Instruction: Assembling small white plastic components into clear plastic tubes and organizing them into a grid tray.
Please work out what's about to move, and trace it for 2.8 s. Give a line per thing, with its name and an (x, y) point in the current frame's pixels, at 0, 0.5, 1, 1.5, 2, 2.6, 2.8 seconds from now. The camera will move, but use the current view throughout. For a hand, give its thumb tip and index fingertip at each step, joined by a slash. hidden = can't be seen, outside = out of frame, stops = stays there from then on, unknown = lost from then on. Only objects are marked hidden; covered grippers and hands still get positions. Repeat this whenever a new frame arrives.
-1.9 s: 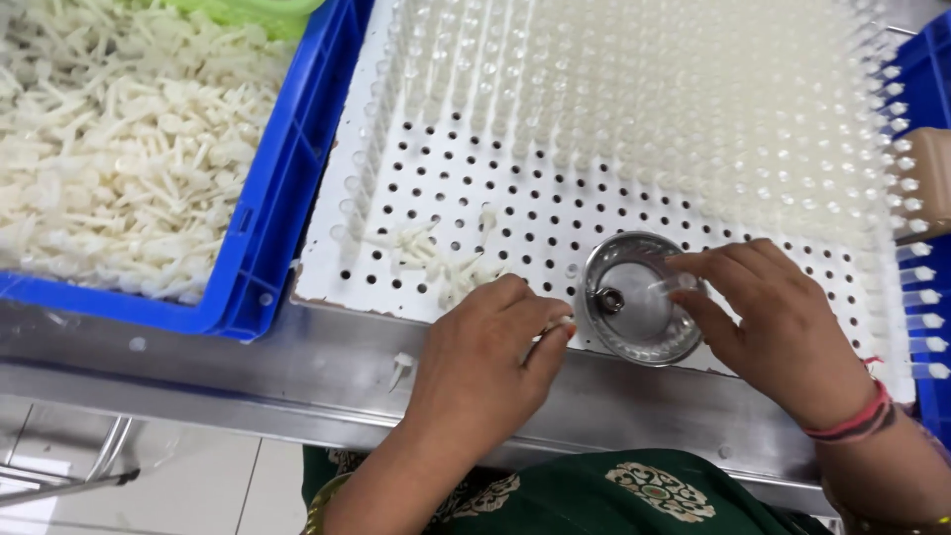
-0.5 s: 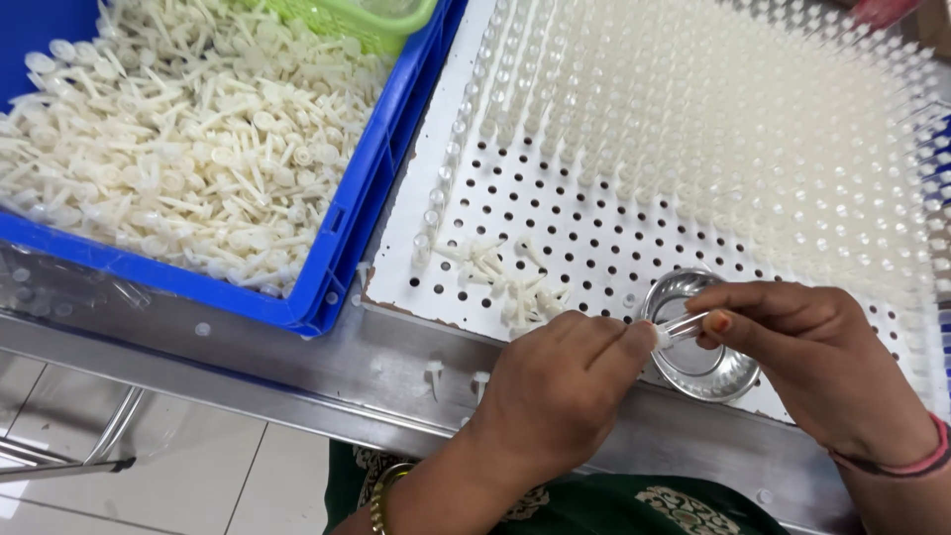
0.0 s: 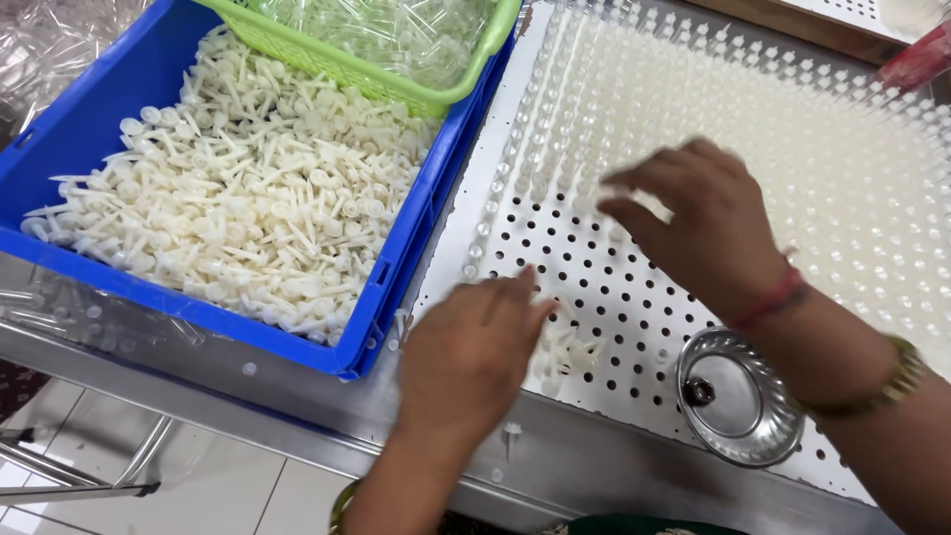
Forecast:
small bunch of white plastic plugs: (562, 349) (562, 349) (562, 349) (593, 342) (624, 338) (591, 439) (591, 439)
left hand: (552, 311)/(536, 277) (435, 266)/(428, 240) (429, 271)/(424, 246) (580, 341)/(577, 306) (618, 368)/(607, 334) (572, 296)/(591, 249) (564, 255)/(562, 214)
right hand: (599, 221)/(601, 203) (564, 210)/(551, 176) (524, 477)/(488, 415) (547, 466)/(522, 438) (595, 469)/(568, 443) (637, 378)/(617, 334) (639, 351)/(629, 325)

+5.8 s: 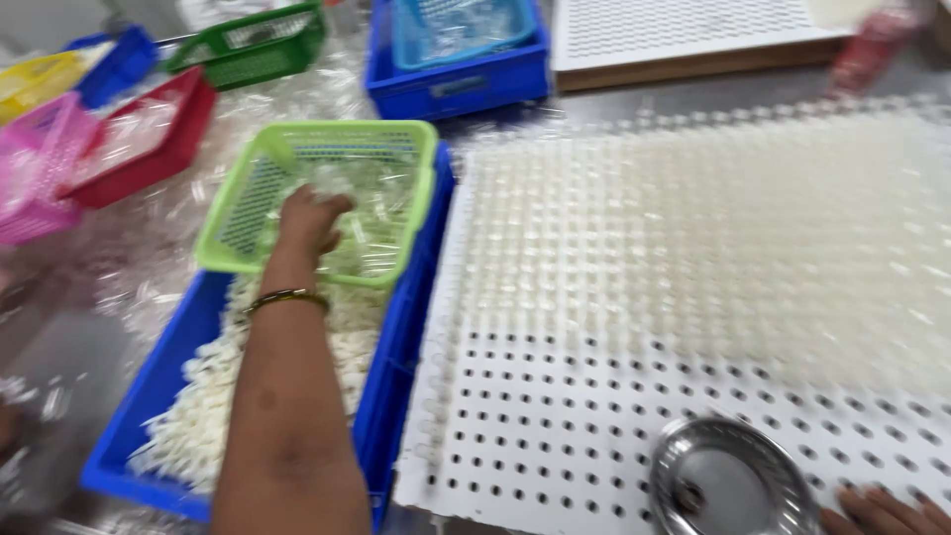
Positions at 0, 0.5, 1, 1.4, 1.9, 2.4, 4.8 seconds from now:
handful of clear plastic tubes: (330, 190) (392, 159) outside outside outside outside outside
left hand: (351, 203)/(333, 190) (423, 191)/(400, 158) outside outside outside outside/(526, 513) (402, 249)/(355, 199)
right hand: (858, 527)/(858, 489) outside outside outside outside outside unknown

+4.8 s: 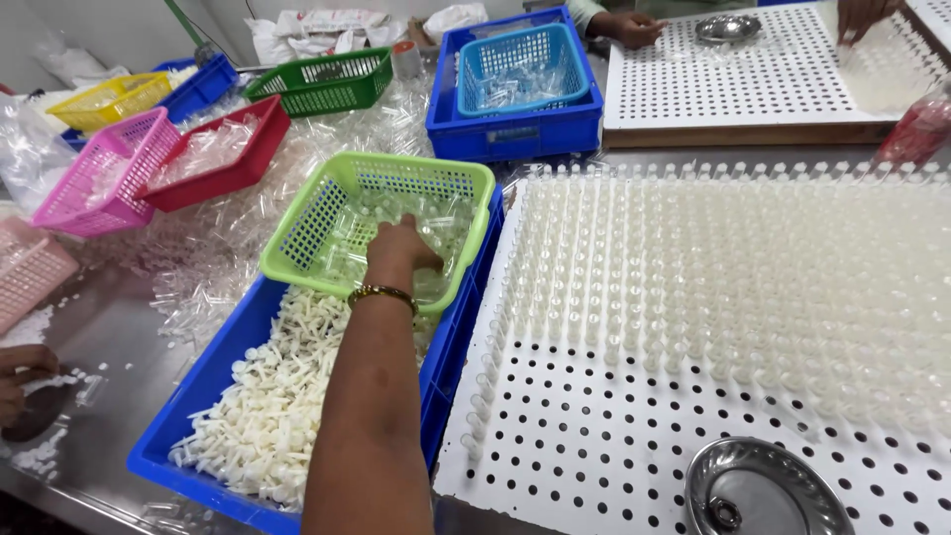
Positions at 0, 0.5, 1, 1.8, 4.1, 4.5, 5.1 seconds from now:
handful of clear plastic tubes: hidden (390, 209) (337, 232) outside hidden hidden hidden
handful of clear plastic tubes: hidden hidden hidden hidden hidden (516, 278) outside
left hand: (442, 267)/(407, 220) (408, 218)/(379, 210) (325, 208)/(338, 218) outside unknown

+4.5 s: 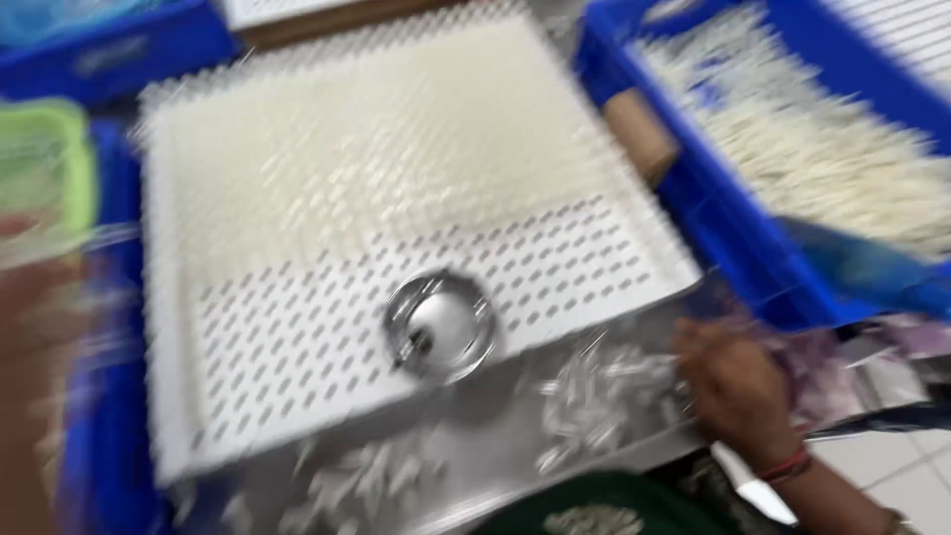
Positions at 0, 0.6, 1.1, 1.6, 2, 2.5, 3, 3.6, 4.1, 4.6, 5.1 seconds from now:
small bunch of white plastic plugs: (371, 479) (371, 479) (371, 479) (371, 479) (379, 483) (392, 490) (338, 513) (338, 513) (338, 513) (338, 513) hidden
handful of clear plastic tubes: (67, 253) (644, 398) hidden hidden hidden hidden hidden hidden hidden hidden hidden
left hand: (136, 279)/(95, 234) (634, 438)/(643, 406) (593, 474)/(597, 443) (445, 448)/(436, 432) (469, 463)/(465, 434) (399, 503)/(385, 469) (223, 477)/(219, 445) (93, 434)/(13, 397) (41, 455)/outside (14, 483)/outside (353, 510)/(318, 469)
right hand: (684, 371)/(680, 357) (639, 450)/(644, 358) (511, 300)/(501, 281) (475, 259)/(471, 244) (585, 304)/(584, 292) (520, 475)/(503, 445) (522, 477)/(503, 445) (577, 439)/(567, 411) (570, 450)/(562, 412) (584, 446)/(582, 412) (584, 460)/(577, 424)

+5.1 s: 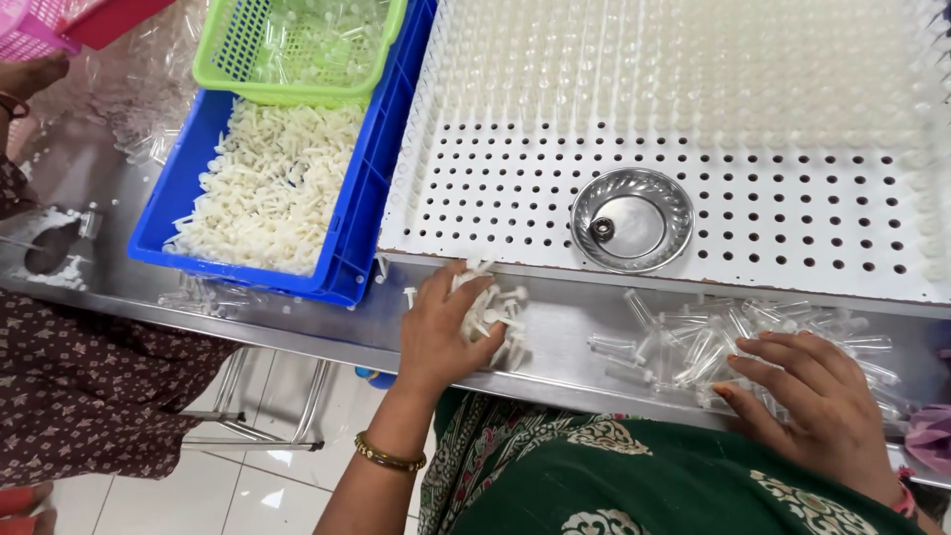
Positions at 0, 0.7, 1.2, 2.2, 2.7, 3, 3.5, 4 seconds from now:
handful of white plastic plugs: (484, 305) (459, 317) stops
clear plastic tube: hidden hidden hidden (824, 220) (665, 225) (628, 222) (681, 218) (694, 250)
white plastic applicator plug: hidden hidden hidden hidden (558, 252) (534, 259) (596, 242) (615, 237)
left hand: (500, 325)/(488, 281) (451, 283)/(455, 273) (494, 312)/(495, 303) (525, 248)/(517, 253) (551, 260)/(548, 258) (535, 265)/(535, 256) (582, 254)/(592, 243) (598, 258)/(605, 232)
right hand: (727, 393)/(736, 358) (826, 395)/(834, 371) (842, 351)/(853, 348) (824, 238)/(848, 221) (678, 233)/(682, 205) (641, 225)/(638, 200) (704, 221)/(692, 207) (727, 242)/(707, 232)

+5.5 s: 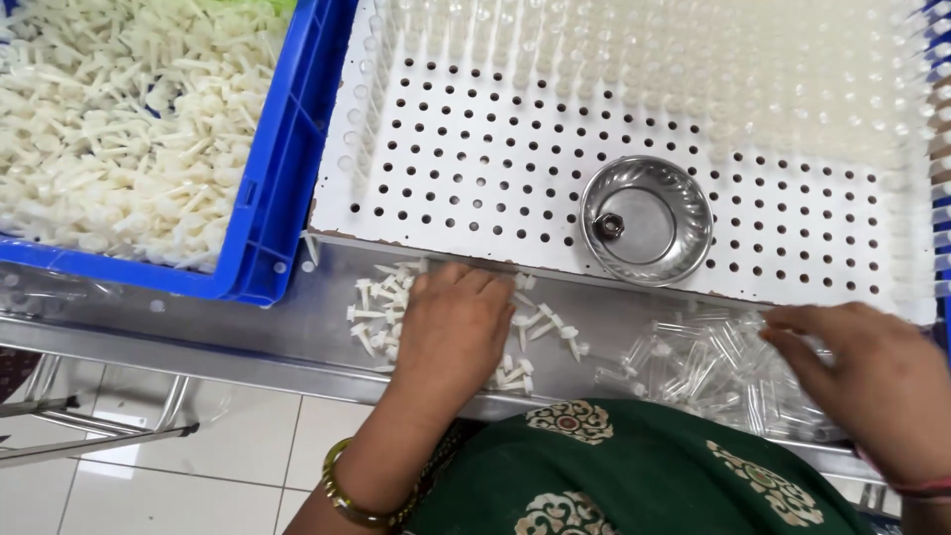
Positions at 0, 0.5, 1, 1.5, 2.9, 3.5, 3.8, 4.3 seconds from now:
clear plastic tube: hidden (758, 284) (658, 230) (604, 220) (699, 298) (808, 165) (773, 144) hidden
white plastic applicator plug: hidden hidden hidden (507, 280) (685, 298) hidden hidden hidden
left hand: (508, 307)/(509, 294) (490, 314)/(494, 306) (508, 304)/(498, 290) (507, 290)/(502, 277) (661, 317)/(675, 292) (610, 296)/(604, 242) (545, 276)/(544, 250) (515, 331)/(511, 326)
right hand: (766, 332)/(774, 317) (767, 305)/(767, 281) (668, 239)/(661, 213) (619, 226)/(608, 203) (745, 288)/(716, 282) (787, 163)/(807, 158) (749, 140)/(773, 147) (769, 220)/(799, 204)

